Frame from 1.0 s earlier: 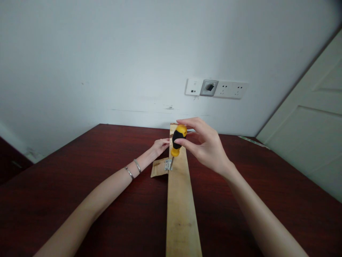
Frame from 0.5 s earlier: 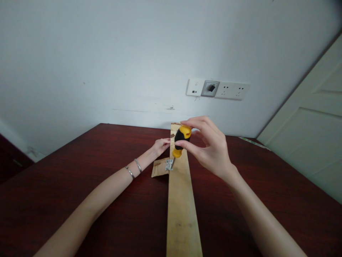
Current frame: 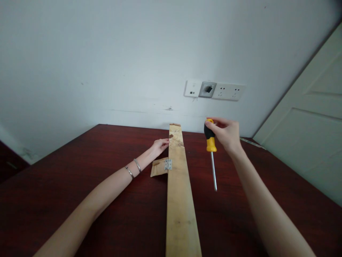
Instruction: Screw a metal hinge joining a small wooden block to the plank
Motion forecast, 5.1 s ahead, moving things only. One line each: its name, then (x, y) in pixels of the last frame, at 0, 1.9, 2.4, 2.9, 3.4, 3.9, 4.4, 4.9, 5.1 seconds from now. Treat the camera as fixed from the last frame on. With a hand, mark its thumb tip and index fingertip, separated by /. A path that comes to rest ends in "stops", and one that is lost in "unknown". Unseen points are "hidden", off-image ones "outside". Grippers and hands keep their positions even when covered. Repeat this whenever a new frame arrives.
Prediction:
yellow and black screwdriver: (212, 146) (204, 167) stops
small hinged wooden block: (159, 168) hidden (159, 167) (159, 167) (158, 165) (157, 165) (160, 157) (172, 167) (172, 167)
right hand: (207, 122)/(206, 120) (183, 176)/(199, 163) (165, 195)/(187, 179) (173, 194)/(183, 184) (172, 193)/(182, 183) (172, 193)/(183, 183) (173, 194)/(183, 183) (172, 196)/(181, 183) (171, 196)/(181, 184)

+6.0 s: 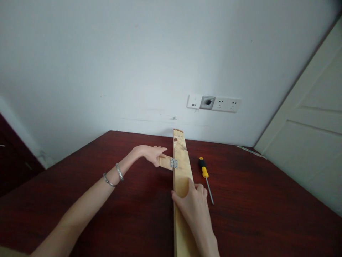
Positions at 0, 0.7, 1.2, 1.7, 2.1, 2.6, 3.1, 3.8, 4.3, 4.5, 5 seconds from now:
yellow and black screwdriver: (205, 173) (205, 173) (205, 173) (205, 173) (205, 173) (205, 173) (205, 173) (205, 173) (207, 170) (221, 157) (261, 159)
long wooden plank: (183, 181) (204, 178) (290, 198) (284, 198) (275, 193) (274, 190) (273, 191) (274, 179) stops
small hinged wooden block: (166, 162) (178, 163) (241, 177) (241, 181) stops
left hand: (157, 168)/(167, 151) (172, 151)/(176, 144) (180, 145)/(184, 146) (174, 145)/(179, 146) (174, 147)/(178, 149) stops
right hand: (178, 192)/(186, 185) (197, 191)/(205, 184) (282, 213)/(289, 201) (279, 212)/(284, 201) (274, 208)/(279, 198) (274, 207)/(279, 198) (272, 209)/(278, 198) (208, 169)/(214, 163) (205, 167)/(206, 165) (219, 155)/(220, 155) (257, 156)/(256, 157)

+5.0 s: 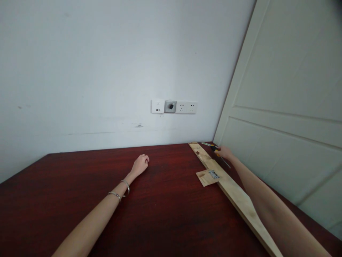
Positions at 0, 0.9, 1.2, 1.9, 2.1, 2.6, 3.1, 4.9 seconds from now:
left hand: (145, 161)/(149, 162) (145, 161)/(148, 163) (145, 161)/(149, 163) (146, 162)/(149, 163) (146, 162)/(150, 164) (147, 164)/(150, 164) (145, 163)/(150, 163) (206, 157)/(212, 158)
right hand: (215, 151)/(215, 152) (212, 152)/(214, 153) (201, 145)/(201, 143) (148, 165)/(149, 161) (149, 165)/(150, 162) (149, 165)/(150, 162) (152, 166)/(152, 163) (249, 216)/(251, 201)

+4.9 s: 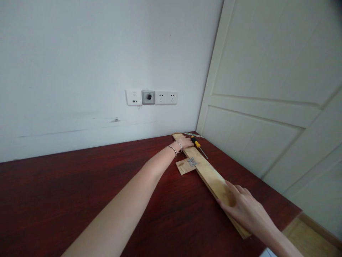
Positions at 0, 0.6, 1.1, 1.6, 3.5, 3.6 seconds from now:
long wooden plank: (206, 171) (181, 176) (131, 197) (129, 199) (135, 194) (135, 194)
small hinged wooden block: (184, 166) (158, 170) (107, 192) (104, 194) (109, 193) (109, 193)
left hand: (187, 147)/(193, 147) (162, 144)/(171, 145) (124, 160)/(135, 160) (126, 161)/(134, 164) (99, 164)/(103, 158) (102, 162)/(106, 158)
right hand: (221, 197)/(224, 183) (193, 213)/(199, 190) (125, 245)/(140, 212) (113, 253)/(129, 217) (193, 142)/(194, 143) (193, 142)/(193, 144)

